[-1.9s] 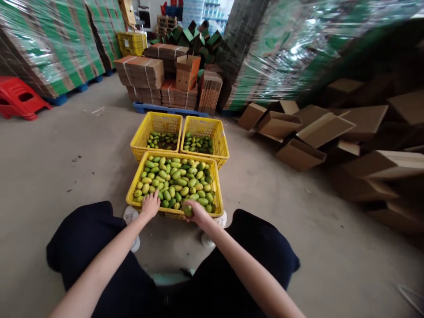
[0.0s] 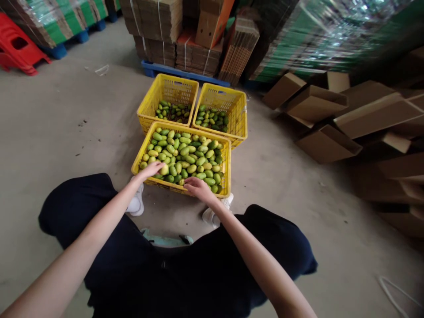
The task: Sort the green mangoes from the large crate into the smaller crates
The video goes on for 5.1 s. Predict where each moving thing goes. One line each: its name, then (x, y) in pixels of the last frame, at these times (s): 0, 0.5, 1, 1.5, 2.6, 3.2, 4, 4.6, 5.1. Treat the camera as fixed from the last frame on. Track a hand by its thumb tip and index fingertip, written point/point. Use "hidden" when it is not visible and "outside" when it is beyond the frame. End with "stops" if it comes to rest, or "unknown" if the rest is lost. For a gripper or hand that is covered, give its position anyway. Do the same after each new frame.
yellow-green mango: hidden (223, 151) (230, 155) (221, 156) (207, 144) (202, 148) (208, 144) (211, 140) (201, 145)
dark green tapered mango: hidden hidden hidden (190, 147) (190, 142) (189, 145) (188, 134) (196, 138) (188, 141)
left hand: (165, 165)/(166, 169) (176, 164)/(178, 165) (177, 184)/(181, 180) (191, 149)/(190, 146) (191, 146)/(199, 135) (190, 136)/(192, 142) (191, 142)/(190, 127) (194, 144)/(200, 131) (193, 142)/(197, 139)
right hand: (183, 186)/(184, 183) (217, 153)/(217, 157) (227, 156)/(224, 157) (214, 159)/(217, 158) (200, 149)/(204, 135) (206, 139)/(198, 151) (202, 149)/(219, 138) (210, 147)/(212, 134) (202, 145)/(202, 137)

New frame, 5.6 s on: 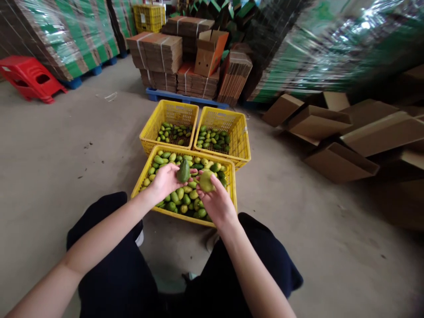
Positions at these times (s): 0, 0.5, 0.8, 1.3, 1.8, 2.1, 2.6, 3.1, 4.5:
yellow-green mango: (207, 181) (221, 191) (210, 194) (212, 198) (206, 188) (204, 186) (204, 183) (207, 186) (212, 187)
dark green tapered mango: (184, 171) (170, 167) (174, 172) (171, 176) (187, 176) (188, 176) (192, 176) (192, 177) (193, 163)
left hand: (182, 167)/(187, 166) (173, 155)/(178, 163) (180, 159)/(183, 165) (178, 163)/(178, 173) (188, 167)/(196, 175) (189, 165)/(198, 177) (196, 185)/(196, 171) (197, 187)/(198, 172) (190, 156)/(199, 159)
right hand: (209, 174)/(202, 173) (221, 171)/(214, 183) (209, 174)/(206, 185) (205, 182)/(206, 190) (209, 186)/(203, 181) (207, 177)/(198, 188) (196, 194)/(202, 174) (202, 195)/(203, 178) (212, 169)/(211, 178)

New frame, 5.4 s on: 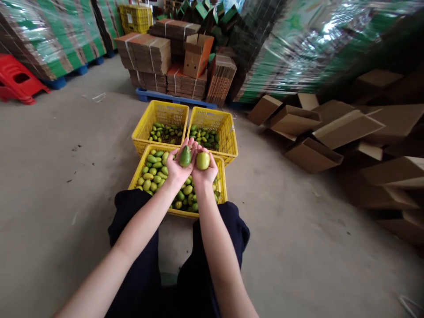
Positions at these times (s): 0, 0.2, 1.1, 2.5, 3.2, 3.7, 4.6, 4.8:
yellow-green mango: (203, 161) (200, 164) (200, 164) (217, 174) (224, 216) (210, 263) hidden hidden
right hand: (210, 153)/(207, 151) (211, 155)/(205, 153) (214, 159)/(204, 151) (221, 169)/(222, 167) (227, 213)/(223, 203) (213, 256)/(207, 242) unknown

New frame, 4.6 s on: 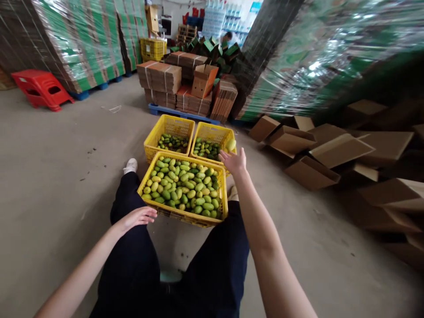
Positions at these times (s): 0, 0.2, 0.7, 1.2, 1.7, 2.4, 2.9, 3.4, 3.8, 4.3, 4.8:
plump dark green mango: hidden hidden hidden (199, 198) (210, 194) (201, 186) (209, 168) (205, 174) (203, 173) (199, 180) (198, 181)
light green oval mango: hidden hidden hidden hidden hidden (183, 171) (191, 159) (192, 170) (194, 171) (188, 178) (188, 178)
left hand: (151, 209)/(155, 213) (159, 203)/(160, 208) (167, 203)/(170, 194) (188, 184)/(187, 185) (170, 200)/(177, 197) (184, 171)/(180, 174) (190, 158)/(194, 162) (194, 177)/(192, 167) (196, 178)/(195, 169) (191, 169)/(192, 178) (191, 170)/(192, 179)

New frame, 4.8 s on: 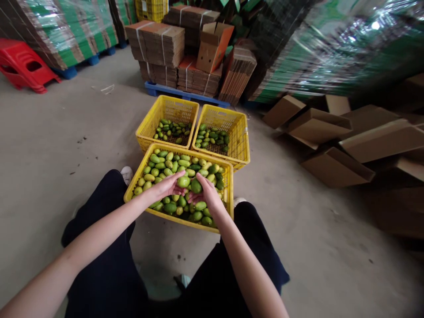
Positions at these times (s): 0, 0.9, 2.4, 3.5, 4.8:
plump dark green mango: (196, 186) (199, 177) (187, 189) (188, 180) (203, 191)
light green oval mango: (184, 182) (183, 168) (168, 183) (165, 170) (167, 173)
left hand: (187, 171)/(188, 182) (180, 169)/(182, 163) (175, 164)/(178, 176) (164, 162)/(169, 164) (171, 162)/(173, 172)
right hand: (194, 171)/(192, 181) (199, 175)/(200, 171) (180, 193)/(184, 181) (188, 184)/(191, 176) (197, 180)/(201, 183)

